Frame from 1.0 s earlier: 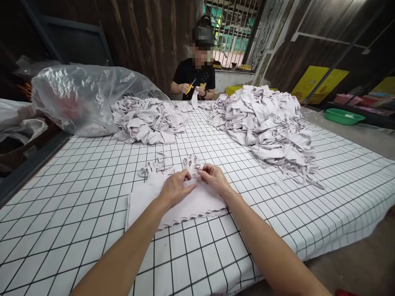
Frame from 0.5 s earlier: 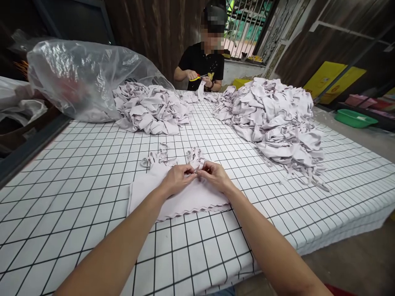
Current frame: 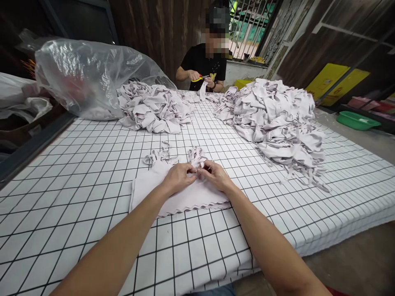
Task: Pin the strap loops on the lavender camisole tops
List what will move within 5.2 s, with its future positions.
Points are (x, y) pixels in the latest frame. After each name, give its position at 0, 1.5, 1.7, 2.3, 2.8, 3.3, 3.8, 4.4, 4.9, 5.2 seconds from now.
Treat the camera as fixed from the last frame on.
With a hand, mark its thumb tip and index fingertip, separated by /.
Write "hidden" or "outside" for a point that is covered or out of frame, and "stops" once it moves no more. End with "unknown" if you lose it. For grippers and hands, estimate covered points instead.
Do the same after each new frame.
lavender camisole top: (181, 192) (181, 192) (181, 191) (181, 191) (181, 188) (180, 187) (180, 189) (168, 196) (178, 191) (177, 193)
left hand: (197, 176)/(195, 177) (198, 176)/(196, 177) (198, 176)/(196, 177) (198, 175)/(196, 177) (197, 175)/(195, 175) (198, 175)/(202, 169) (172, 176)/(174, 165) (173, 179)/(175, 166) (169, 179)/(174, 162) (173, 178)/(174, 161)
right hand: (199, 170)/(201, 173) (201, 172)/(205, 177) (202, 172)/(206, 175) (203, 164)/(207, 167) (195, 145)/(198, 143) (195, 145)/(197, 147) (158, 154)/(165, 158) (170, 201)/(161, 196) (161, 185)/(174, 189) (163, 194)/(173, 194)

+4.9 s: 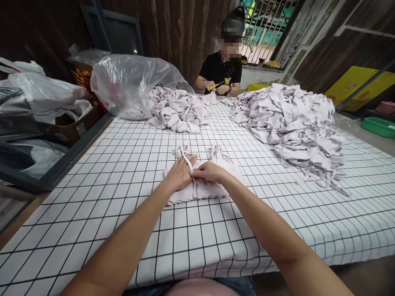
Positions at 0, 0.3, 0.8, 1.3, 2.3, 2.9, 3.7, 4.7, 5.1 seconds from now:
left hand: (194, 171)/(198, 157) (197, 170)/(197, 156) (197, 170)/(197, 156) (197, 170)/(196, 157) (192, 172)/(191, 166) (192, 171)/(188, 172) (190, 170)/(183, 173) (190, 169)/(188, 174) (189, 171)/(189, 173)
right hand: (189, 174)/(199, 179) (191, 182)/(199, 182) (199, 192)/(203, 195) (197, 154)/(193, 157) (191, 160)/(191, 159) (192, 162)/(192, 165) (191, 165)/(191, 168) (192, 168)/(196, 169) (193, 167)/(198, 170)

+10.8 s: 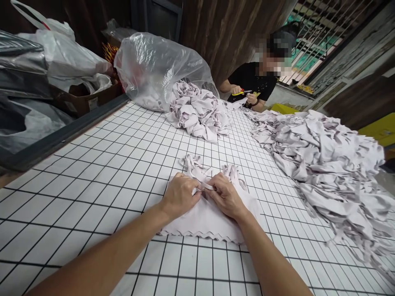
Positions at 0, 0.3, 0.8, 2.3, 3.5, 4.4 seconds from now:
lavender camisole top: (206, 211) (206, 211) (205, 211) (204, 207) (219, 209) (219, 209)
lavender camisole top: hidden hidden hidden hidden (347, 214) (257, 249)
left hand: (199, 191)/(200, 192) (198, 190)/(199, 192) (198, 189)/(198, 193) (201, 193)/(196, 193) (198, 187)/(203, 170) outside/(261, 284)
right hand: (209, 188)/(208, 192) (210, 188)/(208, 191) (212, 190)/(208, 191) (192, 149)/(194, 145) (298, 198)/(294, 193) (295, 244)/(296, 240)

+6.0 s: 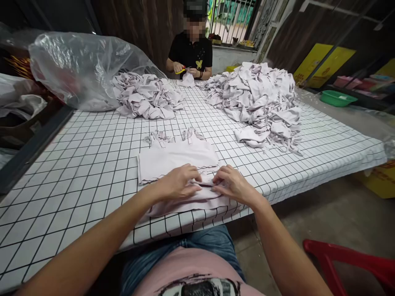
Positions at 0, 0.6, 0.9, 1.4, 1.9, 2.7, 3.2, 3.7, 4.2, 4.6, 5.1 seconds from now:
lavender camisole top: (193, 197) (187, 189) (184, 187) (172, 182) (168, 186) (163, 168) (179, 188) (172, 187) (150, 182) (172, 180) (166, 179)
left hand: (200, 189)/(200, 187) (167, 213)/(167, 189) (151, 197)/(153, 198) (126, 165)/(124, 168) (141, 190)/(136, 184) (84, 181)/(89, 172) (179, 185)/(176, 184) (157, 165)/(158, 167) (68, 143)/(71, 134) (144, 200)/(151, 186) (119, 205)/(125, 205)
right hand: (213, 188)/(214, 183) (214, 200)/(215, 192) (211, 193)/(212, 189) (210, 182)/(210, 183) (202, 187)/(203, 189) (225, 152)/(226, 151) (199, 148)/(200, 149) (184, 171)/(193, 170) (194, 173)/(196, 173) (198, 177)/(195, 173) (200, 171)/(202, 172)

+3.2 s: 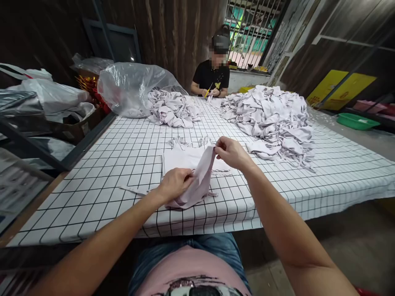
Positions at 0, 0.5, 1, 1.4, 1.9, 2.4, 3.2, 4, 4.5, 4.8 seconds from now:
lavender camisole top: (195, 184) (191, 181) (177, 171) (190, 176) (187, 173) (179, 197) (180, 201) (175, 197) (177, 200) (179, 198)
left hand: (198, 179)/(194, 179) (183, 159)/(183, 162) (141, 132)/(141, 128) (169, 187)/(175, 177) (157, 183)/(159, 186) (160, 174)/(155, 171) (155, 213)/(162, 209) (145, 214)/(141, 211) (141, 219)/(141, 210) (140, 220)/(137, 218)
right hand: (217, 150)/(218, 151) (203, 169)/(209, 169) (210, 172)/(212, 172) (213, 176)/(210, 173) (216, 170)/(217, 171) (205, 177)/(214, 178) (207, 192)/(208, 188) (206, 186)/(207, 186) (212, 212)/(209, 202) (222, 196)/(222, 199)

